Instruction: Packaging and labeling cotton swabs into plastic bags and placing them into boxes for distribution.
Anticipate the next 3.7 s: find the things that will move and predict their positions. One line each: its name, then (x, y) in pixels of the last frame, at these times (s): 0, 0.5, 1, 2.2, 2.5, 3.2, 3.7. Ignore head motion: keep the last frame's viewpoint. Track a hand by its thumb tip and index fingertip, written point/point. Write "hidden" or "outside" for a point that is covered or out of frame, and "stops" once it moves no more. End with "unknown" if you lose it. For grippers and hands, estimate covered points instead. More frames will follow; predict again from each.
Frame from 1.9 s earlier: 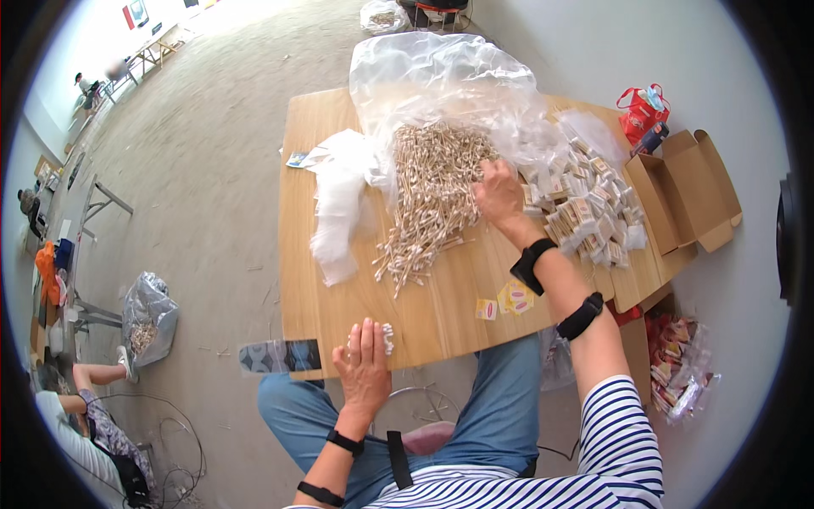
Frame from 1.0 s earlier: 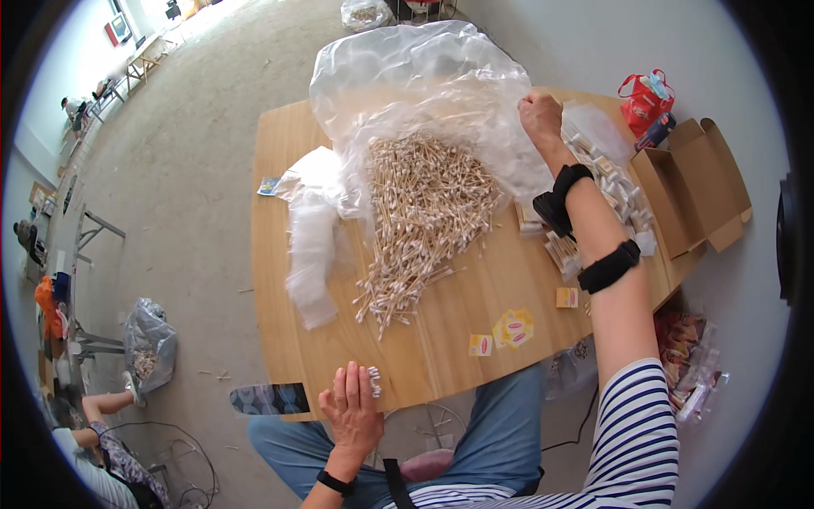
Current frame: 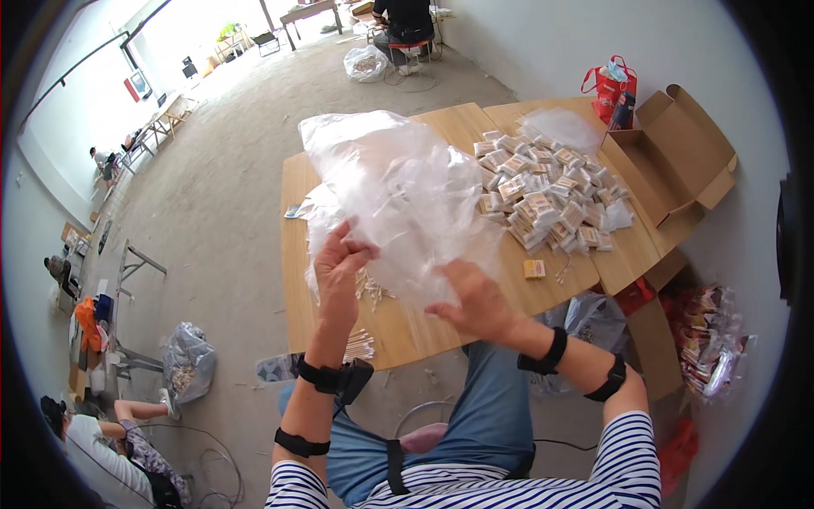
large clear plastic bag: (401, 197) (406, 201) (393, 159) (390, 276) (388, 287) (357, 218) (337, 218)
left hand: (367, 251)/(354, 217) (441, 303)/(444, 271) (352, 318)/(347, 302) (297, 230)/(297, 217) (291, 239)/(297, 228) (270, 234)/(278, 223) (266, 235)/(273, 221)
right hand: (436, 315)/(434, 290) (427, 152)/(426, 152) outside (442, 141)/(439, 110) (426, 173)/(421, 151) (437, 51)/(431, 47) (447, 30)/(435, 22)

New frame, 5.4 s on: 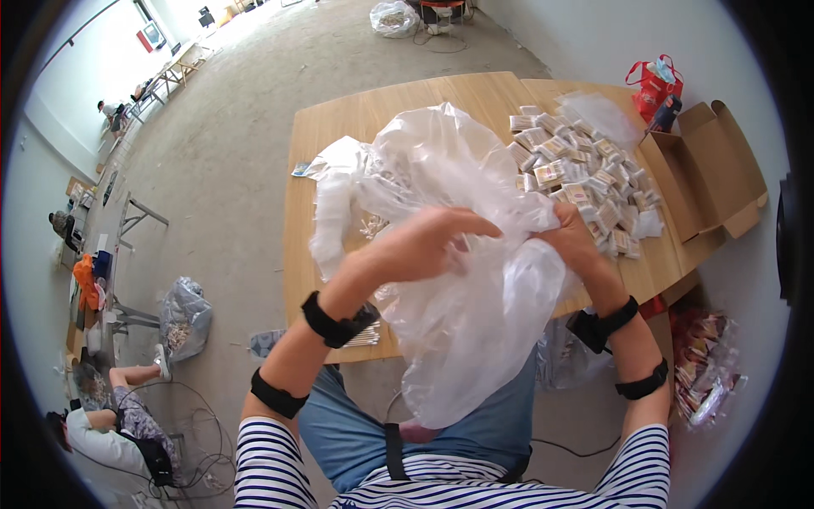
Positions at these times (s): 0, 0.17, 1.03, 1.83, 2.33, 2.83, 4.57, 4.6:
large clear plastic bag: (460, 261) (473, 252) (518, 217) (499, 192) (455, 235) (470, 305) (686, 329) (686, 329)
left hand: (456, 260)/(491, 231) (393, 183)/(400, 146) (407, 87)/(416, 82) (559, 251)/(566, 114) (501, 181)/(508, 141) (548, 275)/(539, 206) (350, 348)/(344, 334) (350, 348)/(344, 332)
right hand: (523, 237)/(513, 214) (552, 225)/(545, 211) (610, 193)/(601, 172) (575, 195)/(572, 163) (613, 262)/(636, 215) (569, 308)/(627, 239) (599, 343)/(599, 344) (594, 336)/(596, 335)

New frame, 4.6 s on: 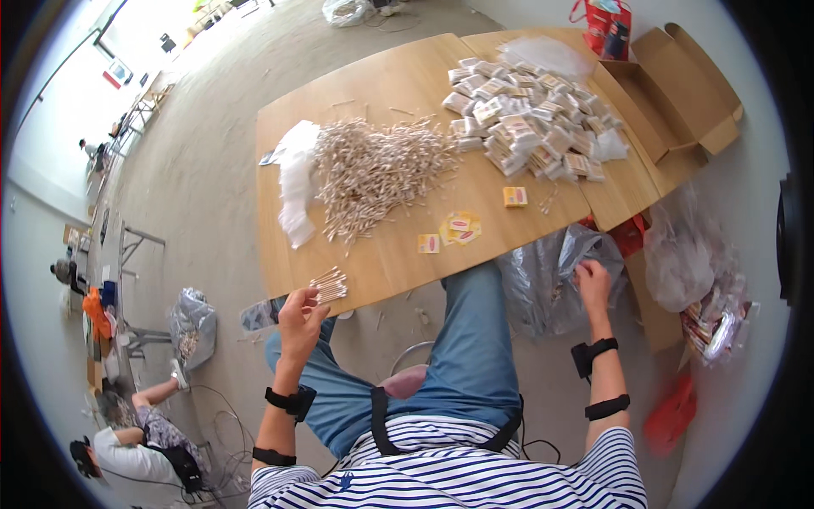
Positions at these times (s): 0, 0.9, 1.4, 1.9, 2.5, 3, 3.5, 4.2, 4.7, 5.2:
large pile of loose cotton swabs: (378, 169) (382, 167) (366, 159) (368, 159) (369, 154) (368, 155) (369, 153) stops
left hand: (324, 306)/(317, 292) (360, 158)/(334, 144) (329, 182)/(319, 158) (318, 325)/(307, 309) (340, 323)/(325, 305) (342, 326)/(328, 306) (340, 329)/(325, 308) (334, 328)/(322, 307) (338, 325)/(322, 303) (364, 318)/(325, 271)
right hand: (577, 269)/(579, 268) (424, 190)/(443, 159) (415, 199)/(419, 167) (378, 224)/(361, 214) (337, 217)/(333, 204) (316, 229)/(324, 199) (371, 218)/(369, 193) (437, 213)/(444, 189) (437, 284)/(438, 237) (427, 289)/(429, 231)

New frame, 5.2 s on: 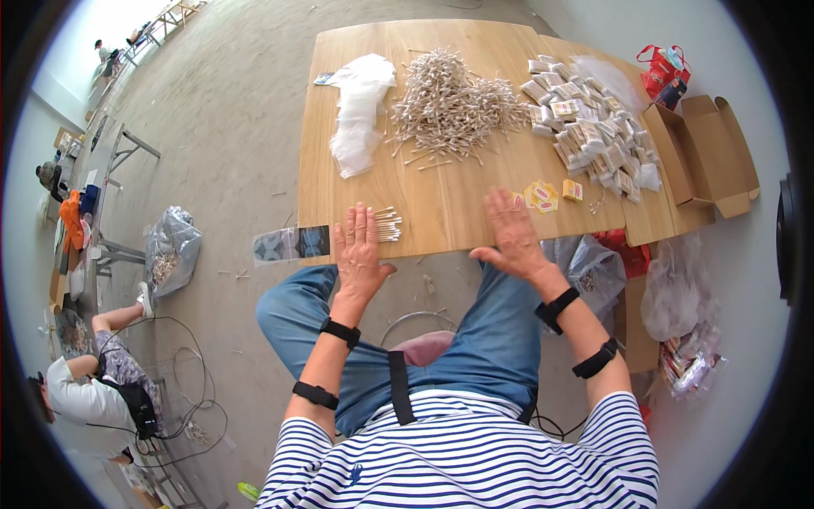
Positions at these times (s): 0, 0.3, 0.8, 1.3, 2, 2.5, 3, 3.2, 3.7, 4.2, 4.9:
small bunch of aligned cotton swabs: (380, 225) (397, 224) (421, 222) (405, 229) (369, 230) stops
left hand: (393, 270)/(368, 210) (397, 260)/(385, 208) (411, 248)/(408, 203) (403, 245)/(398, 212) (370, 265)/(356, 219) (366, 262)/(357, 213) (370, 274)/(363, 245) (369, 273)/(363, 245) (372, 273)/(364, 247) (373, 273)/(364, 246) (373, 267)/(362, 240)
right hand: (473, 254)/(490, 198) (420, 270)/(426, 211) (429, 254)/(437, 203) (410, 247)/(408, 211) (388, 252)/(384, 207) (385, 248)/(380, 208) stops

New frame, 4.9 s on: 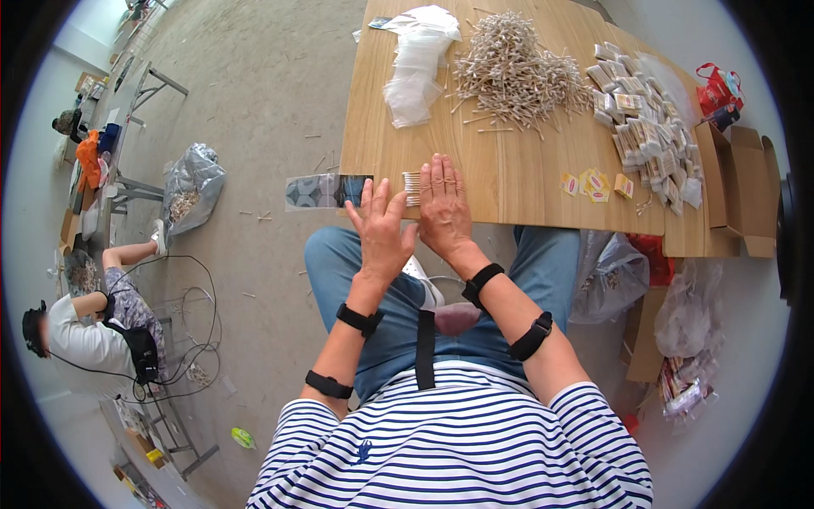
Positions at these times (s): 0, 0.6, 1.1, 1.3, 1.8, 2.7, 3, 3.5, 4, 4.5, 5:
yellow paper label: (570, 185) (570, 185) (570, 185) (570, 185) (570, 185) (570, 185) (570, 185) (570, 185) (570, 185) (567, 180) (441, 187)
left hand: (412, 227)/(405, 196) (398, 210)/(402, 191) (397, 206)/(403, 188) (397, 203)/(402, 184) (399, 196)/(404, 178) (415, 227)/(396, 173) (413, 230)/(401, 177) (415, 220)/(414, 173) (410, 223)/(413, 175) (415, 231)/(412, 174) (424, 230)/(407, 171)

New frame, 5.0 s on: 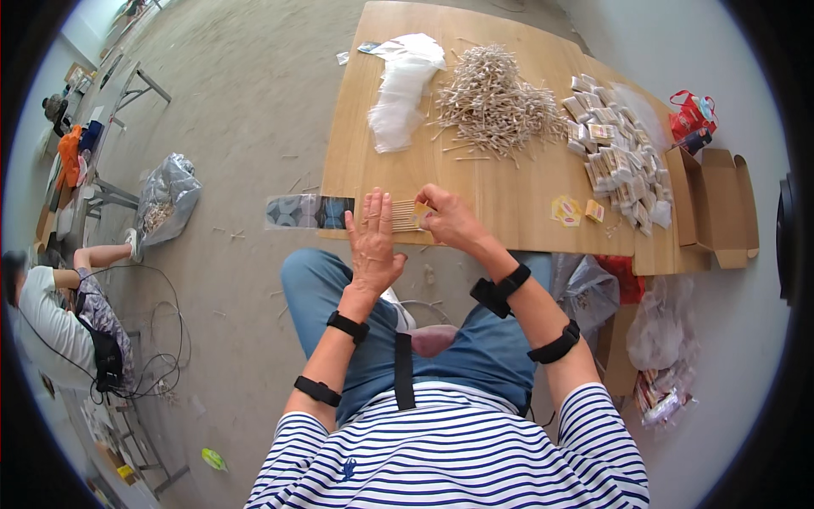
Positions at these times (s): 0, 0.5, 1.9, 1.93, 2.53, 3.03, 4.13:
yellow paper label: (421, 211) (400, 212) (407, 214) (407, 214) (408, 214) (406, 214) (400, 215)
right hand: (427, 218)/(420, 207) (405, 211)/(396, 199) (546, 220)/(561, 199) (557, 220)/(570, 199) (581, 217)/(583, 200) (480, 234)/(494, 190) (407, 254)/(413, 203)

